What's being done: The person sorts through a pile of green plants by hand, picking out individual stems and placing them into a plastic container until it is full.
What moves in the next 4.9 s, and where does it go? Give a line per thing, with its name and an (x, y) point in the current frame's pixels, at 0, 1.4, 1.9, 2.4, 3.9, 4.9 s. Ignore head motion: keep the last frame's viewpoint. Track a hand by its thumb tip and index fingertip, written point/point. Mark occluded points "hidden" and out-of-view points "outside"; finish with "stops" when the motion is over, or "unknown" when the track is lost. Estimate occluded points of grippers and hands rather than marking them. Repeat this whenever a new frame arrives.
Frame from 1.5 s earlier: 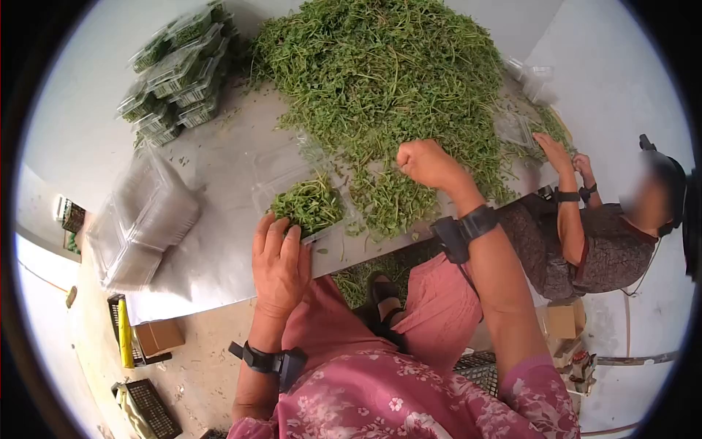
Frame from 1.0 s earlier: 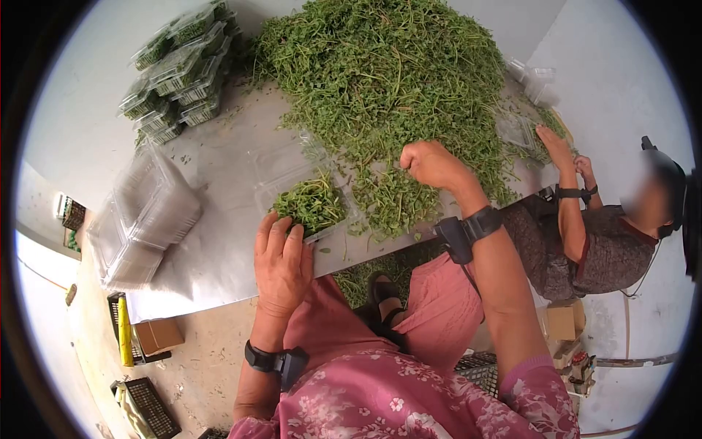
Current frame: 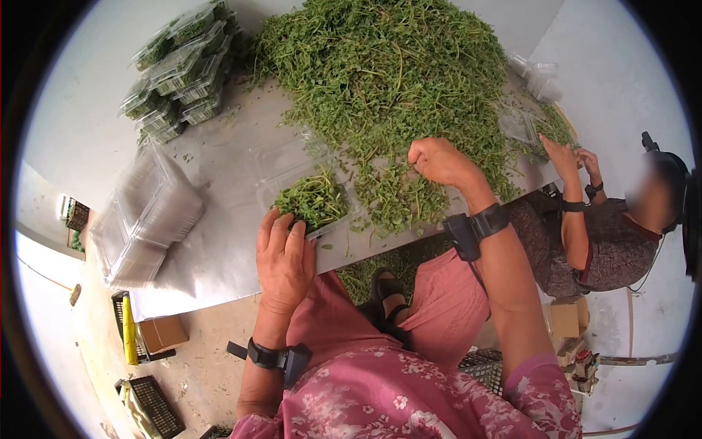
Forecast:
right hand: (422, 162)/(411, 160) (391, 166)/(388, 159) (389, 167)/(389, 162) (392, 171)/(390, 165) stops

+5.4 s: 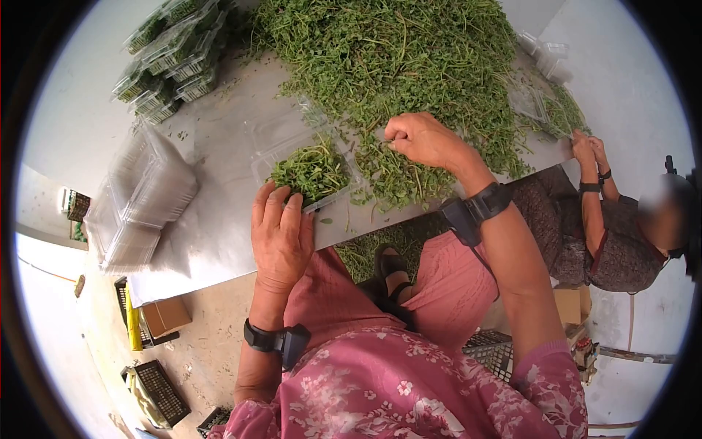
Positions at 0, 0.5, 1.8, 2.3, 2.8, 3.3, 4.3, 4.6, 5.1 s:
small leafy green sprig: hidden hidden hidden hidden hidden hidden hidden (434, 105) (424, 119)
right hand: (393, 144)/(391, 138) (393, 143)/(391, 136) (392, 143)/(392, 135) (393, 143)/(394, 136) (393, 144)/(393, 137) (392, 143)/(391, 136) (410, 119)/(411, 115) (426, 112)/(428, 101) (422, 124)/(418, 117)

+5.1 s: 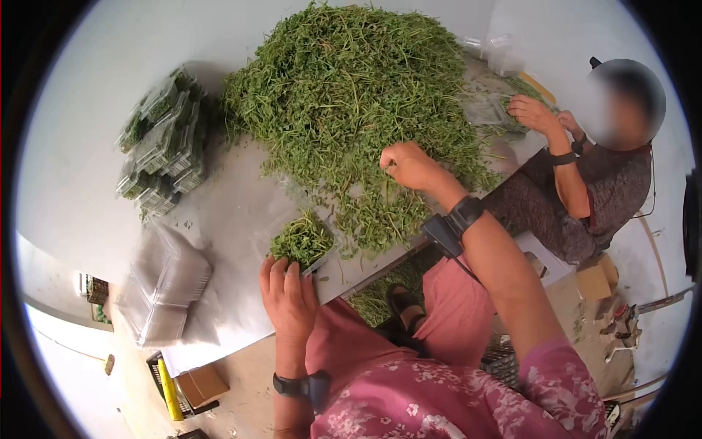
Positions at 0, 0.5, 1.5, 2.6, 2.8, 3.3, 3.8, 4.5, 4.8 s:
small leafy green sprig: (389, 165) (385, 160) (376, 185) (378, 191) hidden hidden hidden hidden hidden
right hand: (388, 170)/(384, 165) (389, 165)/(386, 161) (384, 192)/(372, 186) (384, 198)/(386, 192) (384, 198)/(386, 193) (390, 199)/(393, 197) (392, 201)/(397, 199) (398, 199)/(394, 198) (398, 200)/(388, 197)

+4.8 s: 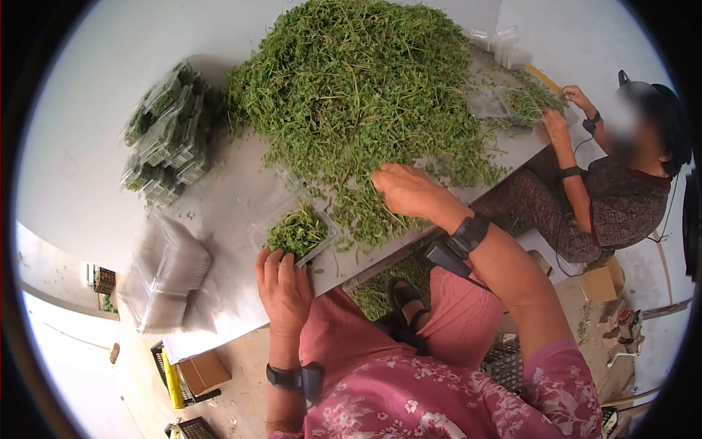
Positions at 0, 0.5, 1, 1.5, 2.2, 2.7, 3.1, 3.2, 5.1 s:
right hand: (396, 194)/(386, 190) (389, 192)/(386, 190) (385, 193)/(387, 189) stops

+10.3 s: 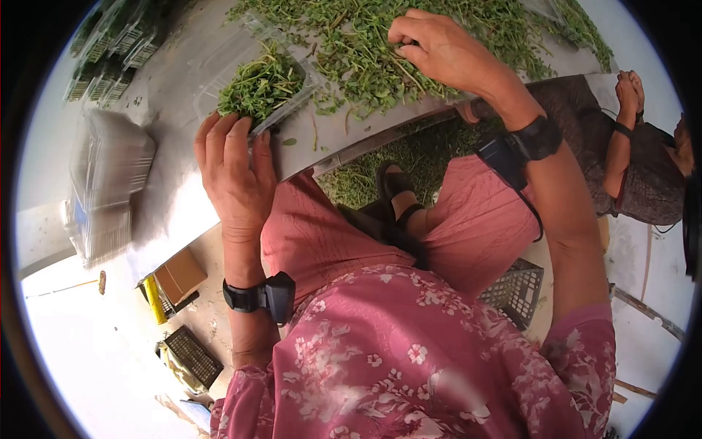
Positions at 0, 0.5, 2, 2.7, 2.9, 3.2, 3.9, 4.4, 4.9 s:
right hand: (399, 47)/(397, 39) (398, 46)/(396, 39) (390, 20)/(396, 19) (411, 47)/(408, 43) (400, 30)/(394, 27) (392, 24)/(384, 20) (367, 42)/(371, 37) (359, 28)/(356, 21) (352, 56)/(358, 50)

